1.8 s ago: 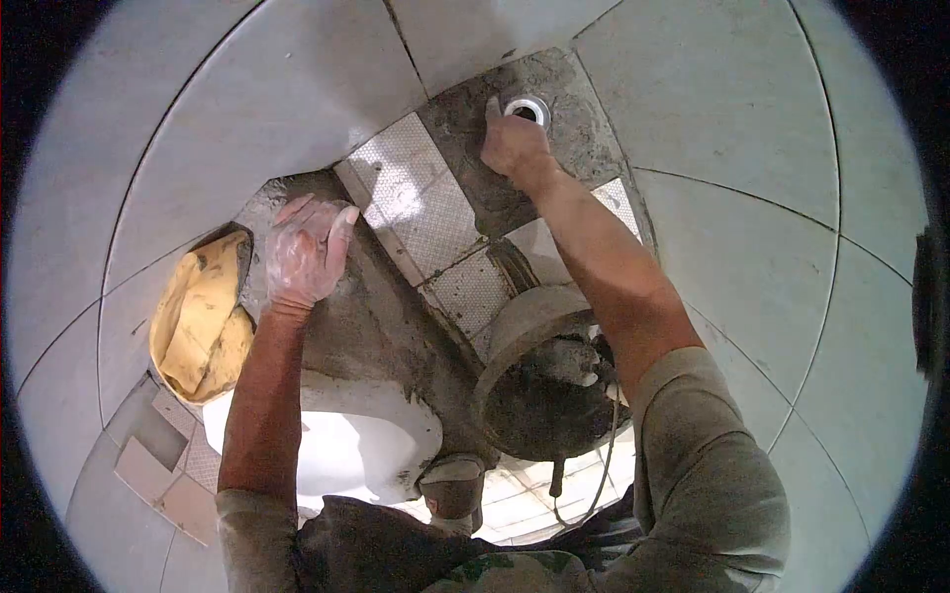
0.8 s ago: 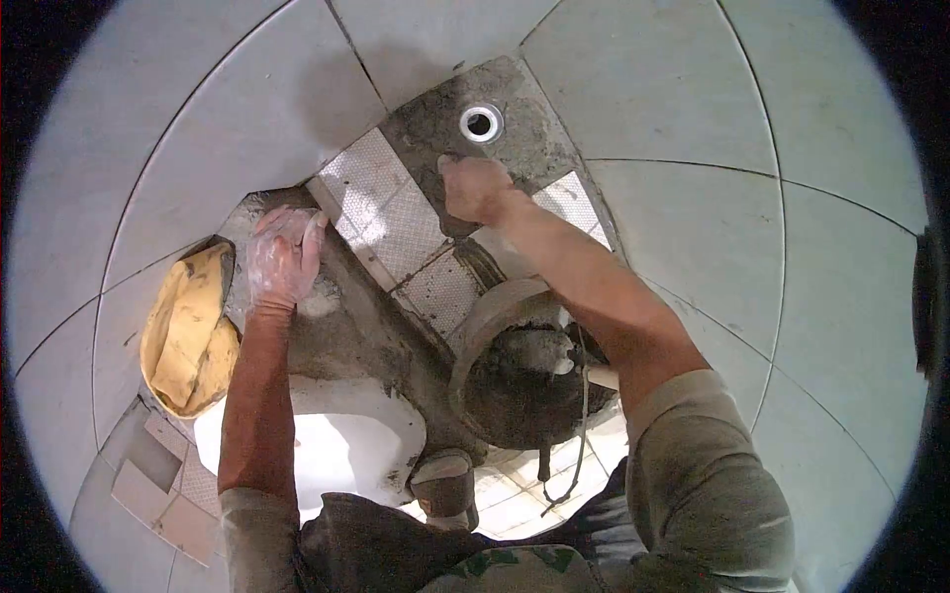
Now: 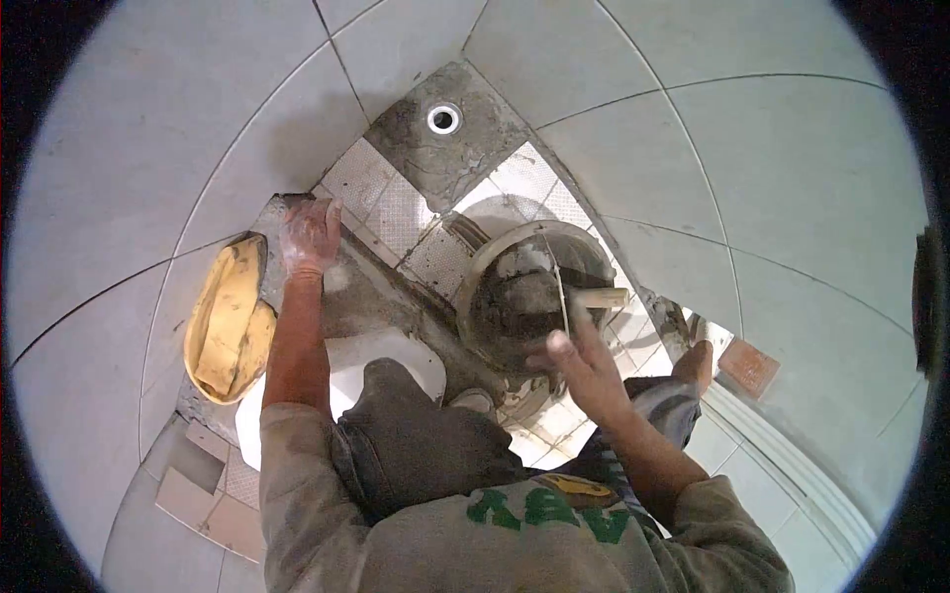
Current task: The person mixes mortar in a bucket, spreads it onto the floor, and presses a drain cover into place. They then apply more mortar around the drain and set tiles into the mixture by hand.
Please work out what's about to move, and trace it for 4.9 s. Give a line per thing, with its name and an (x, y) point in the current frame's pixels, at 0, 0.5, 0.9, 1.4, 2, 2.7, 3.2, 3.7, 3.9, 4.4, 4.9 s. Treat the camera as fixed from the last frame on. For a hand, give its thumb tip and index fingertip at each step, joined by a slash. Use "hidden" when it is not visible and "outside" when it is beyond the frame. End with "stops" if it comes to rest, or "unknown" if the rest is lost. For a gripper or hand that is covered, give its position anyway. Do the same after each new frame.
gray mortar bucket with trowel: (534, 296) (559, 322) (614, 360) (644, 366) (701, 397) (699, 349) (710, 399) (725, 456) (739, 439) (726, 375) (741, 365)
left hand: (336, 203)/(326, 207) (342, 208)/(328, 206) (339, 216)/(331, 211) (339, 218)/(326, 209) (330, 215)/(322, 210) (333, 216)/(326, 209) (336, 219)/(328, 210) (343, 229)/(329, 223) (333, 215)/(316, 211) (436, 218)/(399, 205) (382, 335)/(362, 333)
right hand: (560, 332)/(576, 296) (657, 377)/(659, 350) (728, 427)/(721, 396) (753, 405)/(738, 417) (776, 416)/(771, 422) (779, 383)/(772, 389) (774, 446)/(772, 456) (789, 499)/(784, 507) (797, 479)/(791, 487) (785, 405)/(779, 410) (781, 368)/(778, 374)

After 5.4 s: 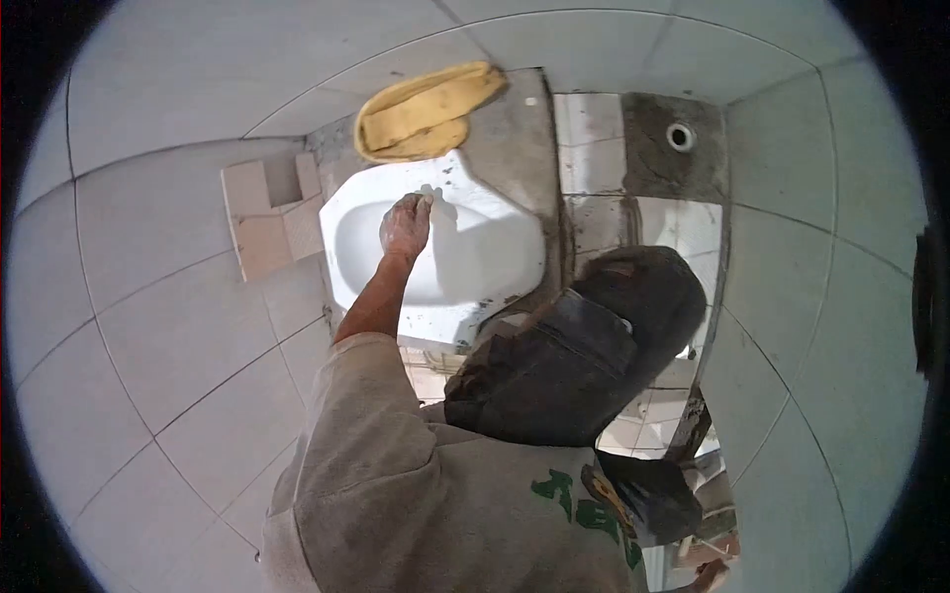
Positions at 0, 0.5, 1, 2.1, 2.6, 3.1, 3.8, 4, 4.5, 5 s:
notched beige floor tile: (273, 216) (273, 216) (273, 212) (297, 227) (646, 196) (688, 195) (673, 160) stops
left hand: (430, 197)/(426, 202) (291, 238)/(287, 246) (253, 256)/(253, 254) (211, 271)/(222, 261) (582, 185)/(580, 182) (593, 149)/(580, 141) (581, 131)/(564, 129) stops
right hand: (717, 552)/(710, 556) (730, 509)/(724, 514) (729, 530)/(724, 535) (703, 474)/(706, 478) (599, 292)/(586, 286) (687, 249)/(687, 244) (684, 201)/(680, 199) (685, 198)/(682, 197) (694, 201)/(690, 202) (688, 189)/(687, 195)

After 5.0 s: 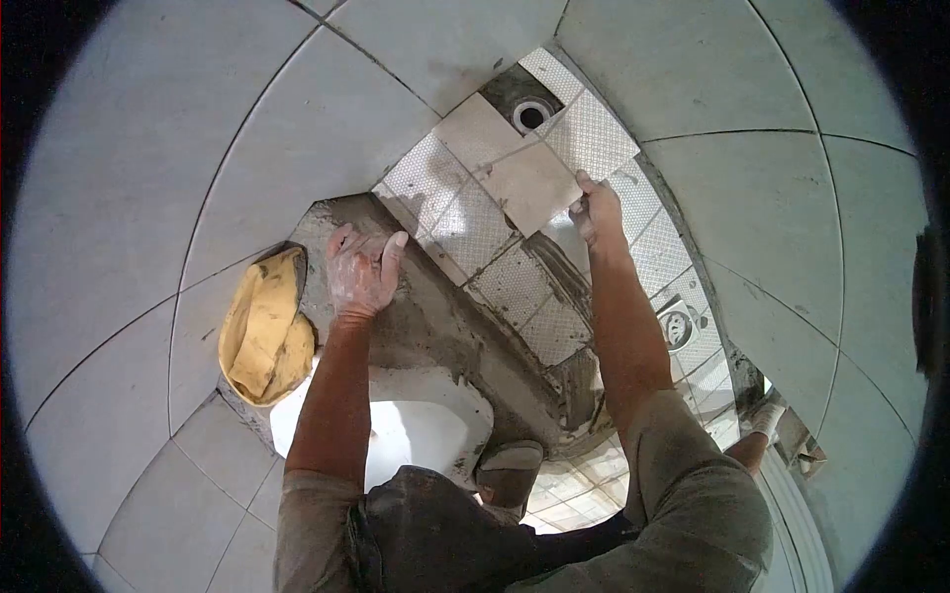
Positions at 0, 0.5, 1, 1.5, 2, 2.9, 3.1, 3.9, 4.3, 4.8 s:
right hand: (580, 172)/(583, 177) (578, 177)/(581, 189) (577, 182)/(574, 197) (582, 187)/(578, 199) (577, 175)/(585, 176) (568, 125)/(571, 127) (557, 140)/(549, 129) (541, 163)/(527, 147) (543, 167)/(533, 150) (569, 128)/(566, 118)

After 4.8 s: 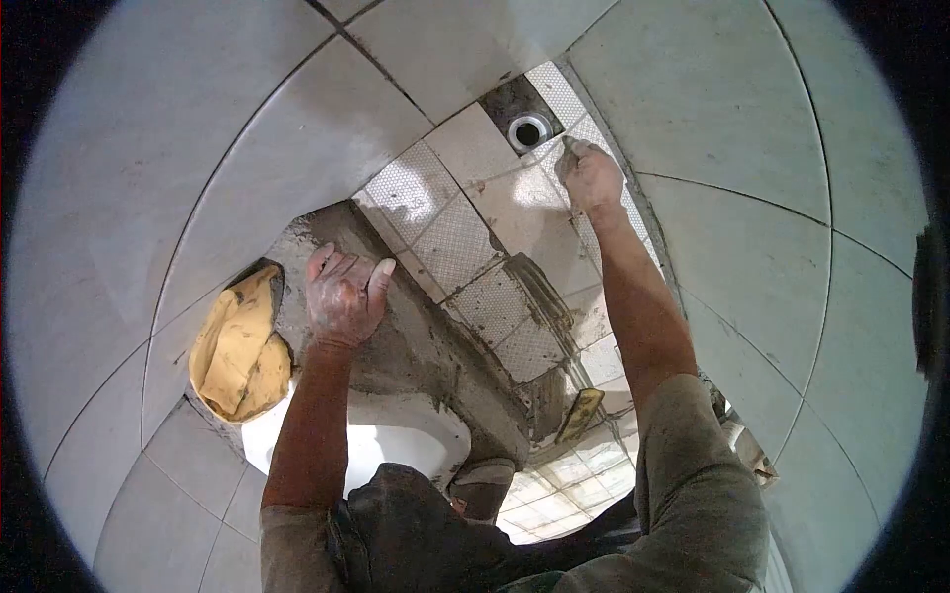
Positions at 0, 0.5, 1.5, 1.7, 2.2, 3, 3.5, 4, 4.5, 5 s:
notched beige floor tile: (530, 166) (530, 166) (529, 166) (529, 166) (536, 167) (570, 352) (590, 488) outside hidden hidden
left hand: (385, 264)/(374, 274) (382, 265)/(377, 273) (389, 265)/(377, 272) (388, 265)/(377, 272) (388, 267)/(376, 275) (396, 251)/(378, 259) (500, 571)/(525, 514) outside unknown
right hand: (569, 154)/(566, 142) (563, 157)/(567, 143) (569, 122)/(582, 109) (573, 121)/(580, 108) (569, 126)/(588, 103) (625, 311)/(640, 293) (639, 471)/(654, 445) (724, 589)/(742, 552) (818, 589)/(824, 572) unknown

